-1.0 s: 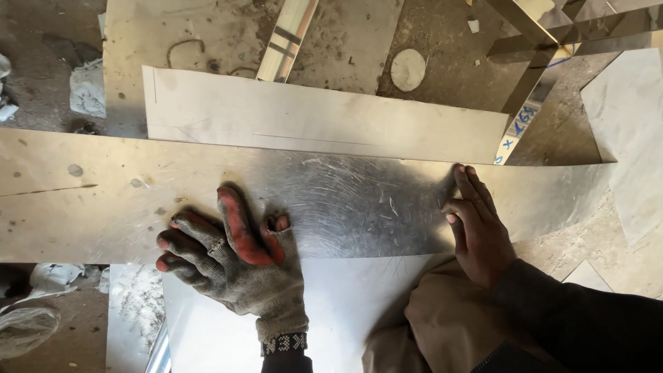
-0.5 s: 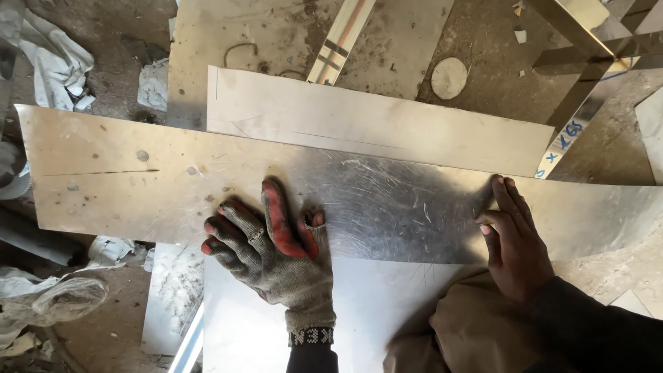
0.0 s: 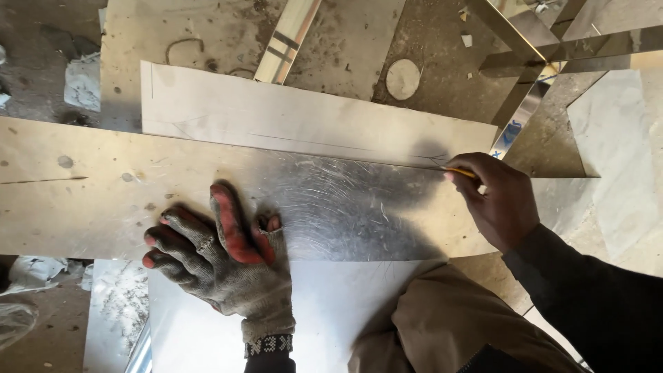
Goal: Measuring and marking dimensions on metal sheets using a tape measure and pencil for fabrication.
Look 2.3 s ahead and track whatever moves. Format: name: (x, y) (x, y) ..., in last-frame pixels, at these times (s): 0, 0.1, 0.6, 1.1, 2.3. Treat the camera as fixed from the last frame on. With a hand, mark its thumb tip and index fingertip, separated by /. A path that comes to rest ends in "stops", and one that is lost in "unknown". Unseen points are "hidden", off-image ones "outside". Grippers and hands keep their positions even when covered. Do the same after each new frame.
yellow pencil: (460, 172) (450, 170) (428, 171) (483, 177) (320, 162)
left hand: (261, 206)/(212, 191) (259, 207)/(212, 192) (263, 210)/(210, 195) (262, 210)/(207, 197) (232, 232)/(200, 200)
right hand: (450, 176)/(449, 166) (438, 174)/(436, 169) (431, 176)/(429, 171) (484, 179)/(481, 172) (319, 164)/(312, 158)

